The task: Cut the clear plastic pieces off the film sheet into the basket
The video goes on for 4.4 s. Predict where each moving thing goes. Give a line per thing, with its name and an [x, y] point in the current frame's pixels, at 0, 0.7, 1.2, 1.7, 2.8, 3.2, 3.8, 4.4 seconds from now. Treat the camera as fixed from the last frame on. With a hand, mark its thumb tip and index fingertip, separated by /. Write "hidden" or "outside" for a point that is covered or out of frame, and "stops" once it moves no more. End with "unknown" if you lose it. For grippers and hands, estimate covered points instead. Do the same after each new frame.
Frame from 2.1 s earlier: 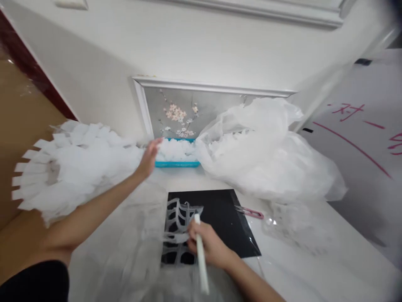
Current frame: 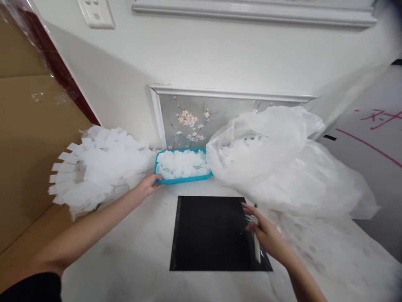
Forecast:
blue plastic basket: [183, 168] [173, 198] [161, 203] [162, 172] [217, 126] [227, 123] [224, 126] [222, 127]
white pen-shaped cutter: [256, 235] [246, 211] stops
heap of cut plastic pieces: [183, 164] [172, 193] [161, 197] [161, 164] [225, 123] hidden hidden [243, 147]
left hand: [160, 170]/[161, 171] [142, 220]/[141, 212] [123, 230]/[126, 216] [121, 193]/[123, 177] [213, 115]/[210, 113] [241, 116]/[236, 119] [238, 116]/[230, 122] [239, 130]/[229, 133]
right hand: [252, 219]/[244, 202] [219, 203]/[217, 196] [211, 197]/[206, 190] [226, 204]/[219, 200] [225, 207]/[219, 201] [234, 115]/[228, 111] unknown

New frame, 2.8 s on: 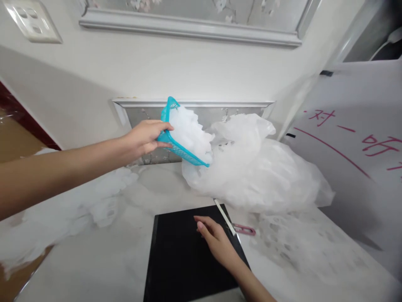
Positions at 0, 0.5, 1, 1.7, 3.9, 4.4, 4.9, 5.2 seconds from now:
blue plastic basket: [182, 138] [190, 135] [188, 137] [187, 139] hidden [164, 118] [120, 197] [142, 194]
large white plastic bag: [251, 164] [251, 164] [246, 165] [233, 169] [244, 171] [248, 167] stops
heap of cut plastic pieces: [190, 134] hidden hidden [209, 157] [209, 157] hidden hidden hidden
left hand: [175, 127]/[172, 126] [199, 128]/[195, 131] [196, 128]/[190, 135] [199, 142]/[189, 145] [196, 158]/[197, 160] [198, 161]/[199, 163] [198, 173]/[205, 174] [202, 172]/[204, 170]
right hand: [200, 222]/[195, 216] [196, 126]/[192, 122] unknown

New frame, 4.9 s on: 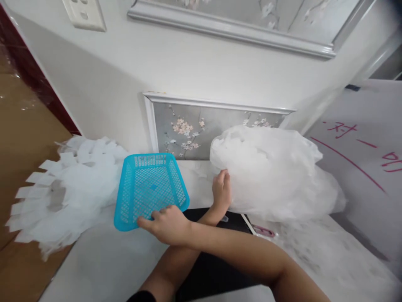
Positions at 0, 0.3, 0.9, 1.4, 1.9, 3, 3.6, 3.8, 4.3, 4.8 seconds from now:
blue plastic basket: [151, 190] [168, 188] [164, 199] stops
small clear plastic piece: [225, 219] [225, 219] hidden hidden hidden [215, 211] hidden hidden hidden hidden
right hand: [148, 224]/[136, 220] [157, 218]/[150, 215] [200, 178]/[197, 165] [213, 192]/[210, 177] [197, 183]/[199, 178] [232, 164]/[227, 163] [225, 175]/[224, 166] [216, 208]/[215, 201] [246, 169]/[239, 169] [205, 154]/[206, 150]

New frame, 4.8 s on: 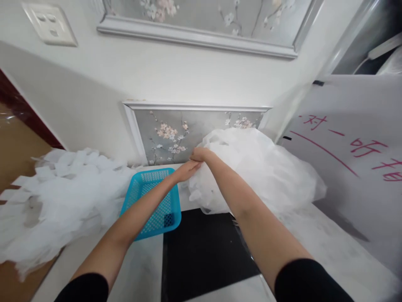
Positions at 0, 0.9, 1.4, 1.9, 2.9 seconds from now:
left hand: [201, 163]/[203, 162] [182, 203]/[185, 199] unknown
right hand: [190, 156]/[191, 152] [218, 150]/[216, 147] [225, 155]/[224, 152] [227, 178]/[223, 183] [226, 194]/[222, 196]

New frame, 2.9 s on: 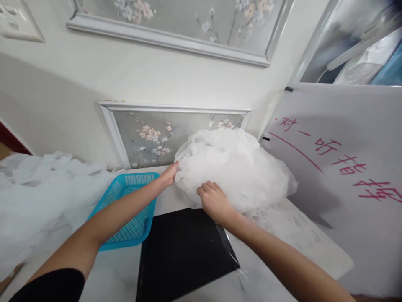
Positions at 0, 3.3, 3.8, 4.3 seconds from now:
large white plastic bag: [229, 170] [232, 156] [232, 152] [228, 162]
left hand: [182, 159]/[186, 165] [215, 181]/[214, 163] [208, 175]/[208, 166] outside
right hand: [204, 194]/[201, 196] [229, 193]/[242, 185] [226, 198]/[241, 175] outside

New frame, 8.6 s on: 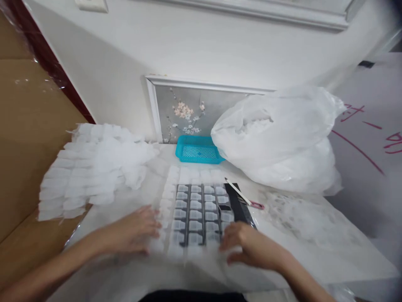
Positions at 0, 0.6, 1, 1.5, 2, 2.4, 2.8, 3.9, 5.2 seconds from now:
white pen-shaped cutter: [238, 192] [238, 192] [238, 192] [238, 192] [238, 192] [238, 192] [238, 192] [238, 192] [222, 181]
film sheet with rows of plastic pieces: [192, 214] [198, 222] [198, 219] [223, 200] [204, 226] [195, 213] [194, 213] [190, 210] [187, 213]
left hand: [146, 256]/[161, 237] [221, 236]/[245, 250] [211, 229]/[214, 221] [185, 177]/[182, 170] [156, 169]/[151, 161] [167, 171]/[163, 164] [176, 173]/[171, 163] [139, 242]/[156, 233] [199, 204]/[200, 189]
right hand: [228, 265]/[222, 258] [150, 265]/[147, 248] [178, 279]/[185, 273] [294, 226]/[289, 243] [252, 178]/[249, 190] [217, 172]/[208, 170] [215, 177]/[216, 170] [234, 241]/[226, 243] [217, 187]/[224, 186]

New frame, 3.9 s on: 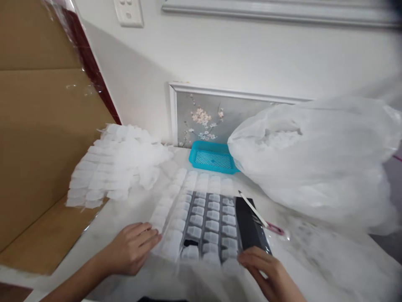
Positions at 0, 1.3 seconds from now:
white pen-shaped cutter: [253, 210] [236, 194]
left hand: [146, 245]/[162, 238] [208, 215]/[211, 198]
right hand: [245, 267]/[235, 267] [229, 199]/[236, 199]

